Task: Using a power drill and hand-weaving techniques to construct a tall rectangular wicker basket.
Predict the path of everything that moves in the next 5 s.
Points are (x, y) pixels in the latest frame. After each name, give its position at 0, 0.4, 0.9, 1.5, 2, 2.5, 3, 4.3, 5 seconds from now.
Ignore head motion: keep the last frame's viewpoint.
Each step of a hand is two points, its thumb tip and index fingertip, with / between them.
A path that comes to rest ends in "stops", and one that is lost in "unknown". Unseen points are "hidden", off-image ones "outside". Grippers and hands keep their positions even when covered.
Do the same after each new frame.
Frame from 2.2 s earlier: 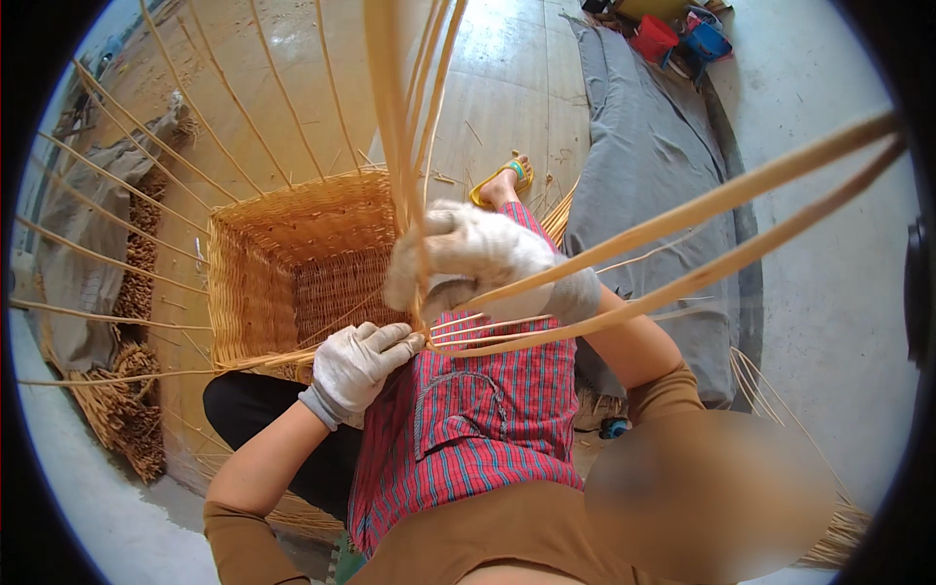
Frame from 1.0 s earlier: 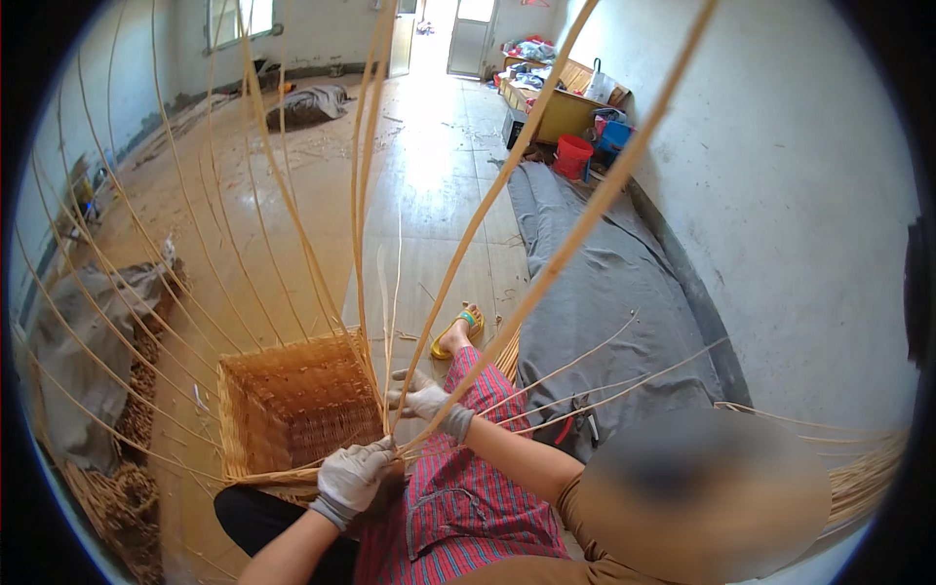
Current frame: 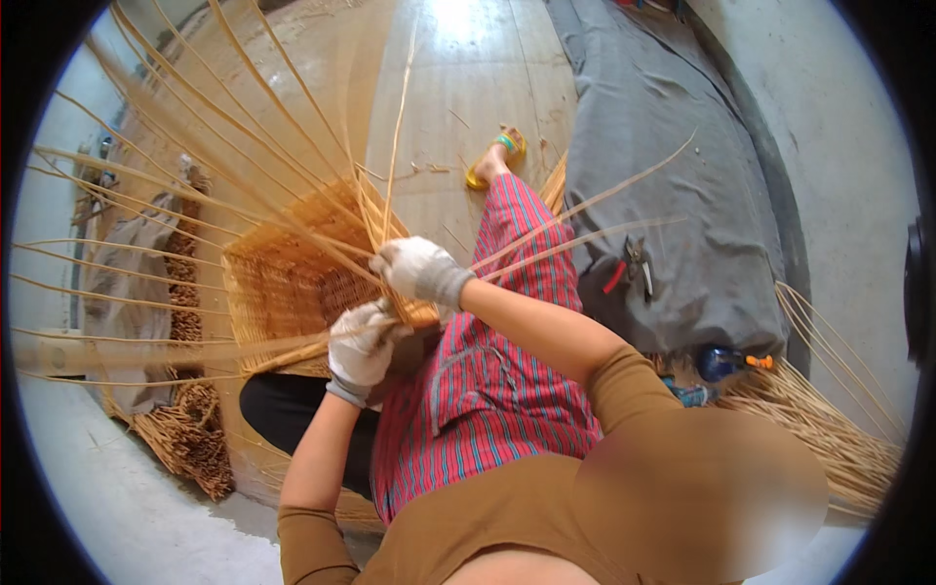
left hand: (407, 330)/(396, 319) (409, 333)/(396, 313) (409, 336)/(399, 297) (407, 334)/(395, 320) (399, 327)/(394, 323) (396, 288)/(391, 290) (401, 291)/(392, 256) (391, 299)/(390, 262) (383, 303)/(377, 266)
right hand: (373, 259)/(385, 260) (352, 259)/(309, 255) (384, 255)/(369, 227) (374, 265)/(378, 251) (392, 300)/(413, 305) (410, 303)/(437, 299) (399, 181)/(402, 170) (431, 290)/(428, 264) (366, 246)/(339, 236)

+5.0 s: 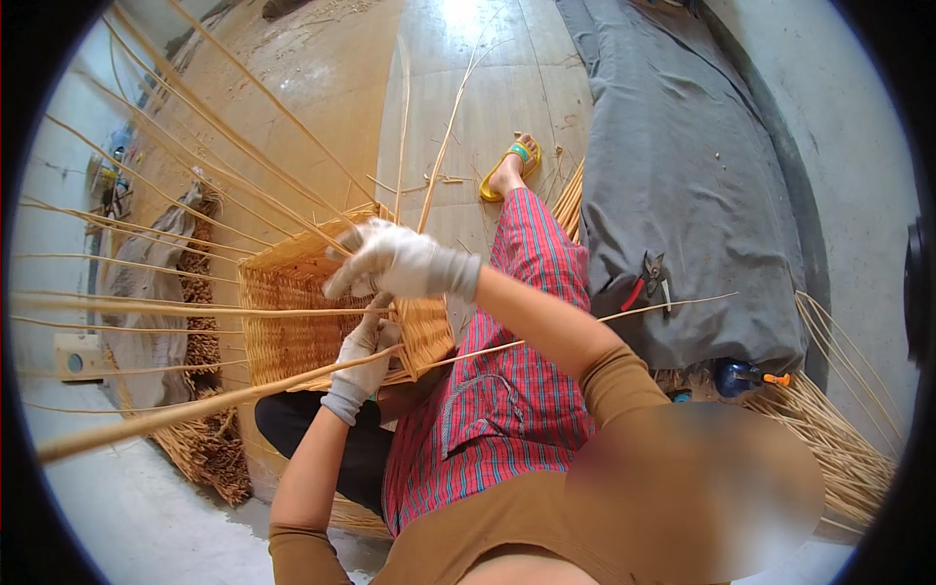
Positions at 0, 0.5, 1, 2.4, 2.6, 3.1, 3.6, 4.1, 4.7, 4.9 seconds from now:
rectangular wicker basket: (333, 304) (329, 301) (337, 308) (346, 330) (348, 328) (346, 329) (346, 327) (344, 329) (340, 330) (338, 335)
left hand: (393, 331)/(386, 293) (395, 327)/(393, 288) (390, 316)/(389, 285) (424, 331)/(423, 322) (427, 337)/(429, 324) (429, 337)/(428, 325) (431, 337)/(428, 327) (420, 330)/(420, 323) (401, 326)/(426, 312) (402, 327)/(424, 316)
right hand: (372, 278)/(344, 270) (406, 310)/(390, 274) (412, 299)/(400, 300) (449, 243)/(454, 219) (441, 238)/(448, 217) (442, 260)/(455, 249) (416, 270)/(428, 257) (452, 304)/(455, 282) (458, 289)/(453, 277) (452, 298)/(443, 285)

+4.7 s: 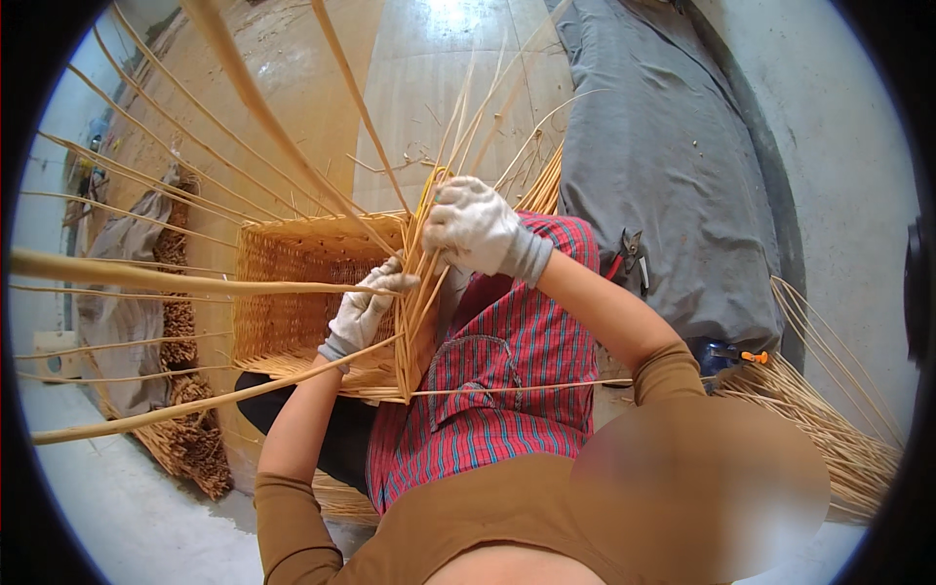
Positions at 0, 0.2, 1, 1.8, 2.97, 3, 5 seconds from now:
left hand: (388, 293)/(411, 282) (388, 295)/(409, 286) (392, 311)/(405, 283) (382, 293)/(403, 276) (387, 267)/(387, 265) (387, 270)/(387, 267) (417, 289)/(416, 278)
right hand: (444, 257)/(439, 244) (438, 266)/(429, 253) (414, 249)/(387, 246) (389, 353)/(387, 336) (394, 226)/(379, 205) (382, 222)/(364, 198) (446, 235)/(429, 229)

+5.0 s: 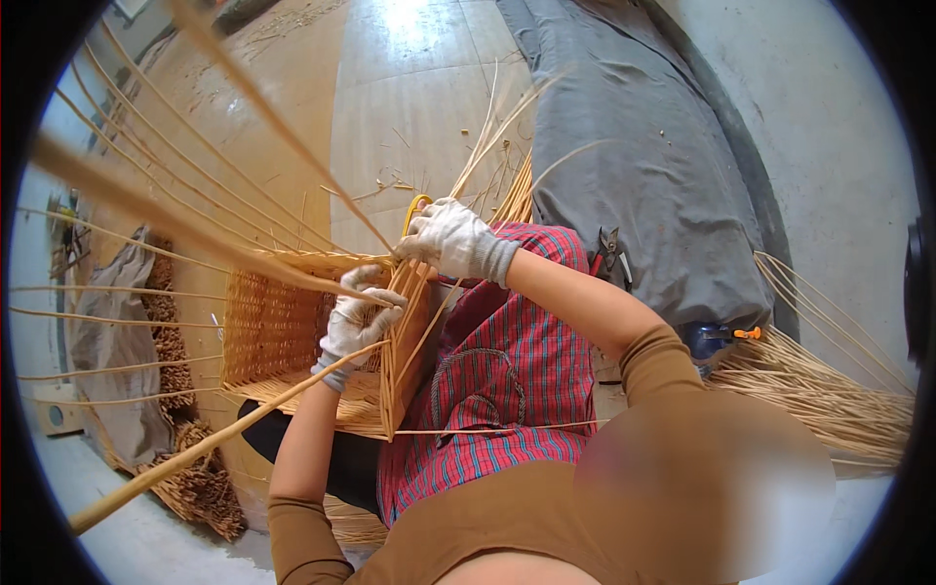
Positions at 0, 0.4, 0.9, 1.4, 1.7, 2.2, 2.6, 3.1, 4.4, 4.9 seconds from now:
rectangular wicker basket: (319, 336) (317, 336) (310, 339) (307, 336) (310, 337) (312, 333) (306, 339) (318, 331) (305, 249) (317, 260)
left hand: (402, 314)/(400, 303) (392, 300)/(386, 303) (394, 309)/(397, 298) (397, 307)/(397, 284) (400, 309)/(403, 288) (389, 283)/(400, 267) (390, 287)/(399, 277) (407, 303)/(403, 265) (243, 331)/(246, 322) (364, 294)/(341, 278)
right hand: (424, 257)/(407, 254) (417, 242)/(427, 227) (445, 248)/(452, 240) (405, 240)/(407, 213) (388, 221)/(420, 224) (429, 268)/(438, 249) (372, 245)/(371, 223) (417, 225)/(418, 223) (372, 171)/(364, 187) (407, 226)/(406, 222)

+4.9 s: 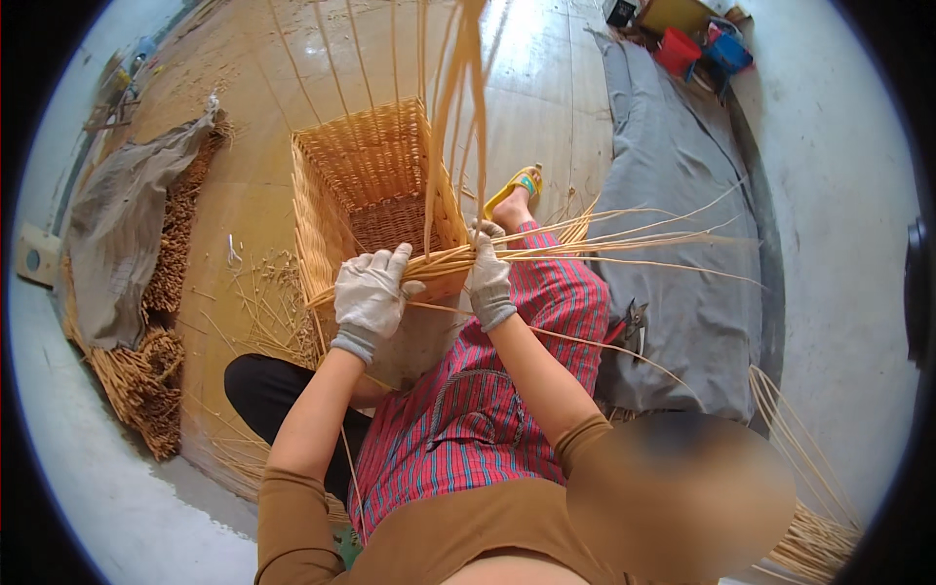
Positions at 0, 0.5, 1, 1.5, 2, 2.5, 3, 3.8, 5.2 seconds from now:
left hand: (418, 277)/(401, 253) (405, 276)/(390, 268) (396, 233)/(403, 217) (454, 309)/(464, 281) (457, 315)/(468, 280) (463, 288)/(458, 275) (471, 285)/(462, 273) (472, 291)/(465, 273) (451, 307)/(469, 277)
right hand: (475, 231)/(475, 227) (469, 238)/(471, 228) (464, 235)/(461, 230) (476, 269)/(471, 265) (517, 308)/(525, 302) (544, 296)/(551, 296) (521, 283)/(532, 268) (466, 243)/(453, 208) (515, 361)/(462, 302)

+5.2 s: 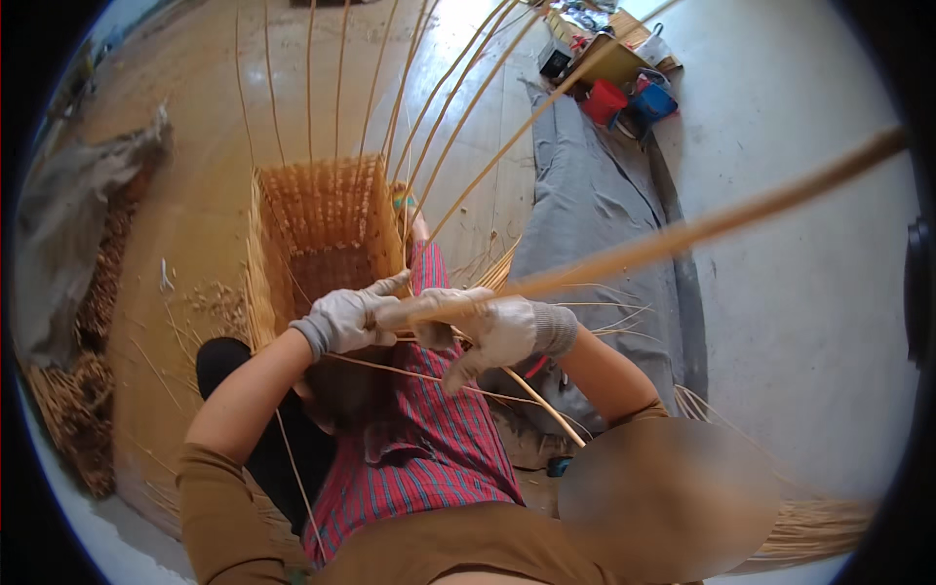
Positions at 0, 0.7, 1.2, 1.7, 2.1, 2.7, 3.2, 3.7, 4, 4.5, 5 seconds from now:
left hand: (387, 341)/(404, 313) (389, 358)/(413, 314) (387, 353)/(412, 322) (392, 346)/(413, 328) (404, 347)/(414, 334) (398, 337)/(407, 327) (409, 333)/(406, 321) (399, 336)/(404, 323) (412, 339)/(408, 315) (413, 341)/(418, 297) (415, 345)/(408, 325)
right hand: (461, 384)/(411, 330) (476, 305)/(478, 301) (396, 282)/(364, 262) (420, 254)/(399, 242) (452, 237)/(459, 236) (441, 238)/(446, 230) (472, 310)/(448, 336) (395, 264)/(398, 282) (410, 235)/(403, 198) (435, 194)/(433, 162) (423, 325)/(427, 312)

